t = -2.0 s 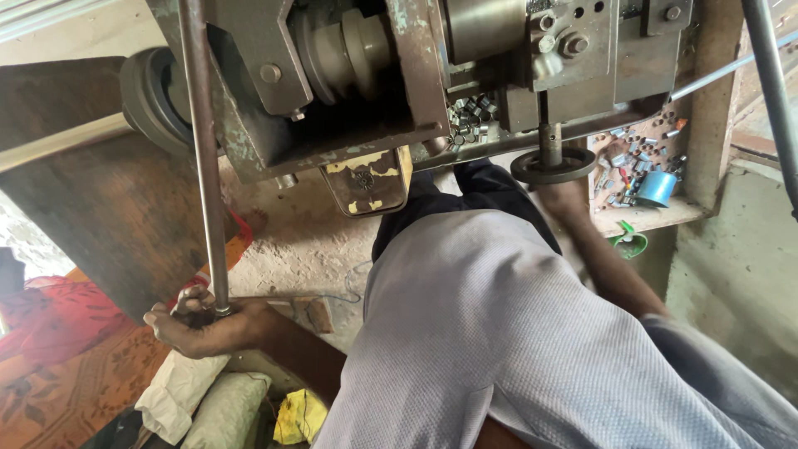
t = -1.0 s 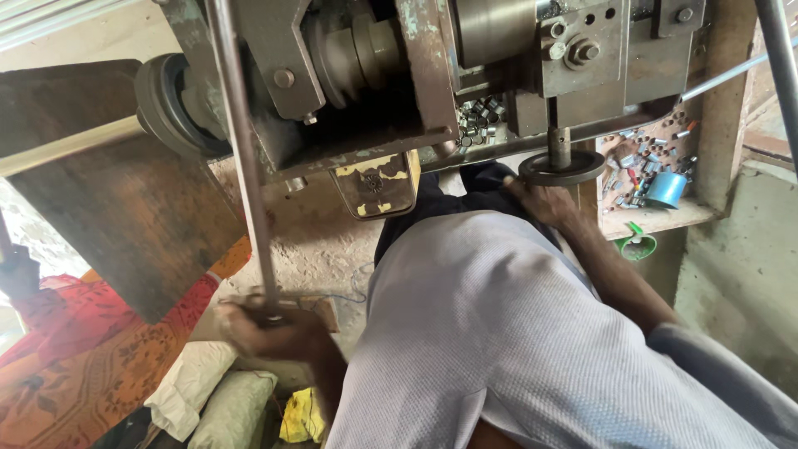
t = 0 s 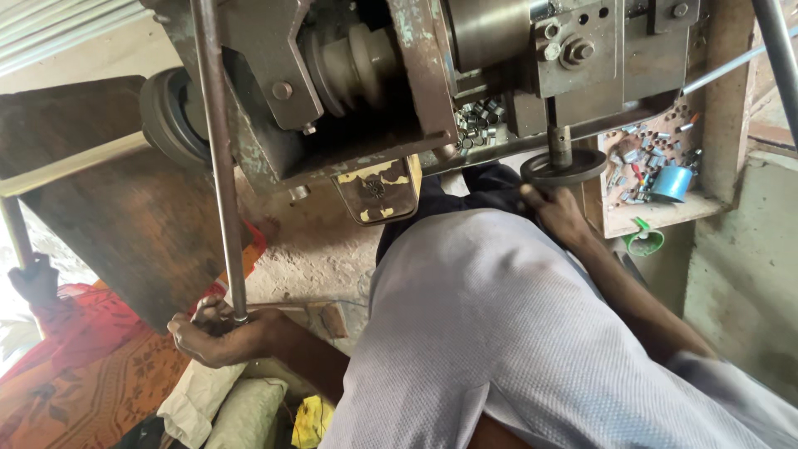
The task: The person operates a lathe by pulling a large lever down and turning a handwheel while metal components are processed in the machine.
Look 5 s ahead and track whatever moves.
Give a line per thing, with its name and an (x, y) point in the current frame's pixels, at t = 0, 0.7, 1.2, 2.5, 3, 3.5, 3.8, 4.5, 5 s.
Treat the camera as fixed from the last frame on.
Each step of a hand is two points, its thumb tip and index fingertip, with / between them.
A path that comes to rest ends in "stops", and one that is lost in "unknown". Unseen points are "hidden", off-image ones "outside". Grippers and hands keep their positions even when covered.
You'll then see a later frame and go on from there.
long steel lever: (222, 162) (224, 165) (224, 164) (244, 175) (217, 167) (219, 163) (226, 164) stops
left hand: (176, 326)/(175, 321) (212, 304)/(180, 316) (184, 318)/(181, 313) (217, 335)/(226, 299) (201, 314)/(173, 327) (201, 317)/(176, 324) (204, 313)/(178, 319) (184, 326)/(170, 317) (203, 313)/(179, 320)
right hand: (540, 183)/(533, 188) (640, 143)/(603, 176) (641, 143)/(604, 171) (543, 171)/(541, 166) (524, 186)/(522, 187) (542, 189)/(536, 199) (635, 149)/(588, 165) (639, 145)/(604, 174) (546, 183)/(542, 192)

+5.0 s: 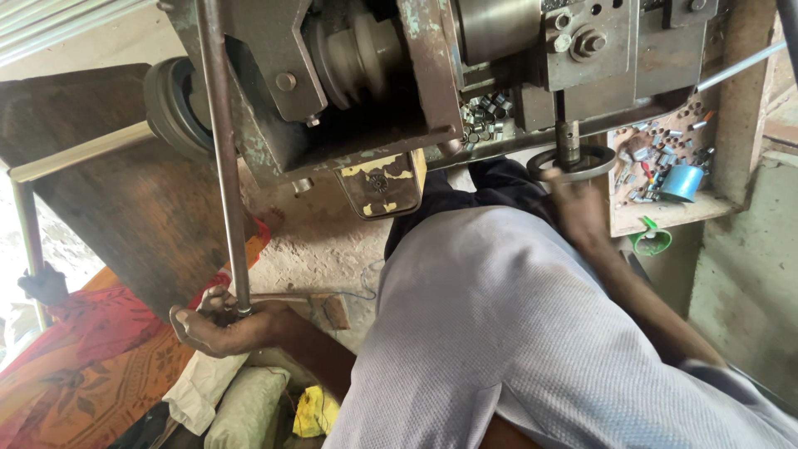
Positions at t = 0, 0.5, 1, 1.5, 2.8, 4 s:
right hand: (553, 173)/(548, 183) (533, 185)/(537, 185) (532, 179)/(536, 181) (581, 156)/(560, 176) (531, 165)/(534, 168) (531, 184)/(533, 184)

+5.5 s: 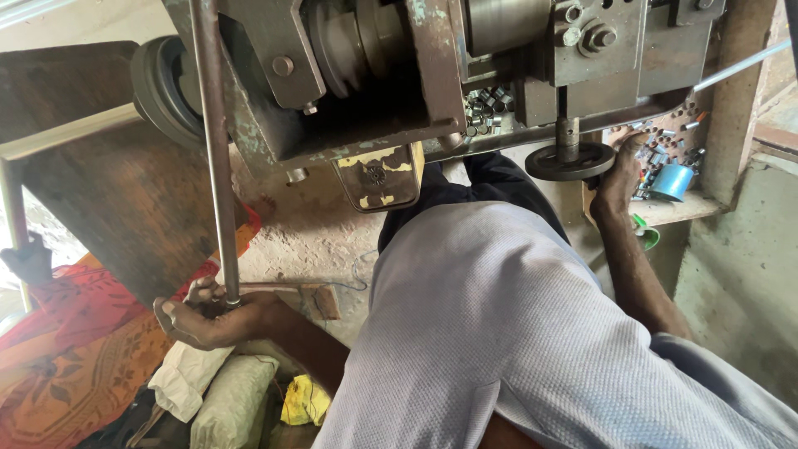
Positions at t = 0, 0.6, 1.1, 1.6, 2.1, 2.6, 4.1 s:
left hand: (190, 304)/(167, 301) (200, 285)/(169, 304) (205, 293)/(174, 305) (195, 295)/(164, 308) (202, 291)/(170, 306) (203, 288)/(165, 307) (210, 295)/(174, 310)
right hand: (649, 139)/(599, 154) (589, 181)/(575, 187) (545, 167)/(547, 165) (541, 176)/(538, 174) (650, 146)/(600, 153) (648, 139)/(598, 160) (538, 169)/(537, 165)

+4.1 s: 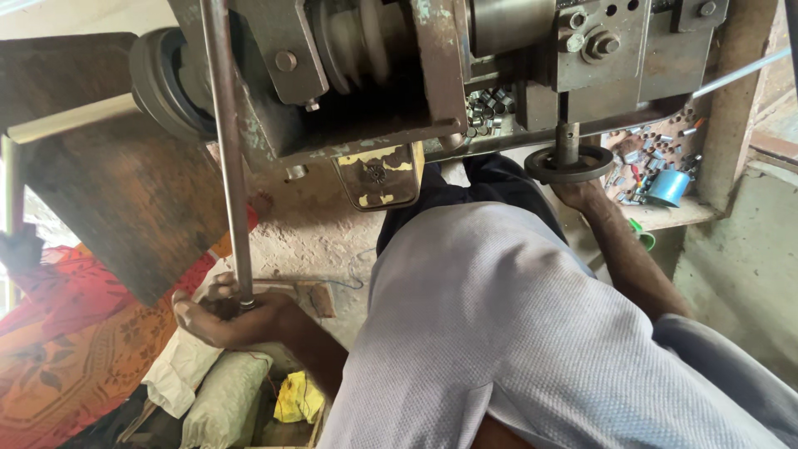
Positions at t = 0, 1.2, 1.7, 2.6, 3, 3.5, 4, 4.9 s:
left hand: (209, 294)/(173, 308) (180, 310)/(160, 303) (190, 301)/(162, 306) (188, 315)/(166, 308) (199, 282)/(167, 306) (197, 290)/(163, 306) (196, 294)/(163, 306) (195, 299)/(171, 303)
right hand: (538, 170)/(537, 166) (649, 145)/(599, 162) (647, 143)/(607, 163) (536, 182)/(537, 184) (538, 184)/(524, 179) (561, 181)/(554, 188) (649, 147)/(610, 174) (553, 170)/(546, 176)

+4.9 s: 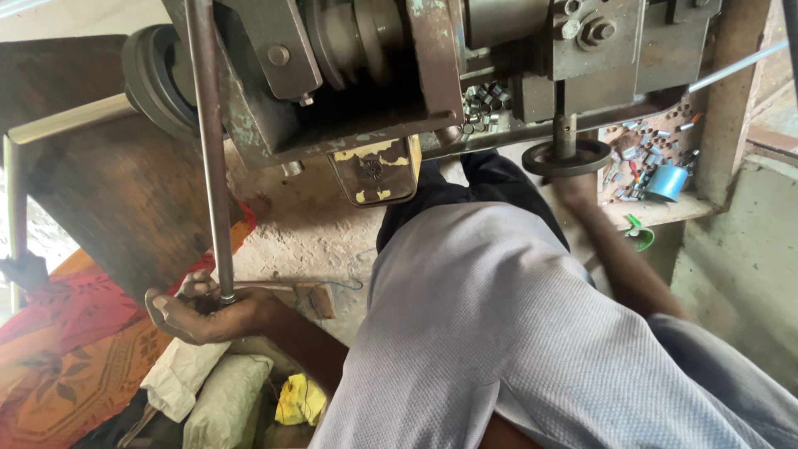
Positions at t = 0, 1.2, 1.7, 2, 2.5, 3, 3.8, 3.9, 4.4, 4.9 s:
right hand: (550, 164)/(544, 170) (548, 172)/(541, 179) (645, 139)/(598, 158) (647, 139)/(601, 154) (534, 170)/(536, 177) (537, 175)/(529, 179) (535, 180)/(534, 174) (560, 173)/(552, 180) (645, 136)/(599, 162) (617, 150)/(584, 170)

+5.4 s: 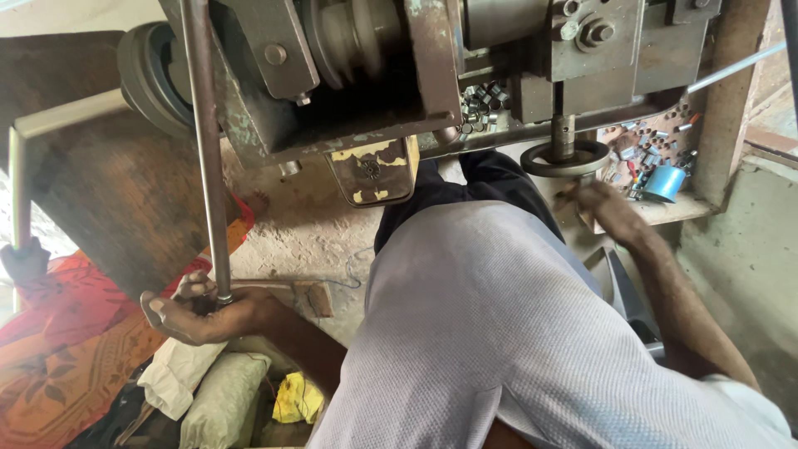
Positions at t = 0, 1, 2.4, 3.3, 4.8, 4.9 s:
left hand: (188, 285)/(155, 304) (177, 291)/(143, 301) (179, 295)/(154, 296) (207, 289)/(172, 303) (155, 305)/(145, 286) (154, 304)/(147, 286)
right hand: (566, 186)/(557, 192) (532, 182)/(535, 185) (549, 164)/(547, 170) (526, 164)/(533, 165) (638, 140)/(589, 149) (639, 141)/(590, 149)

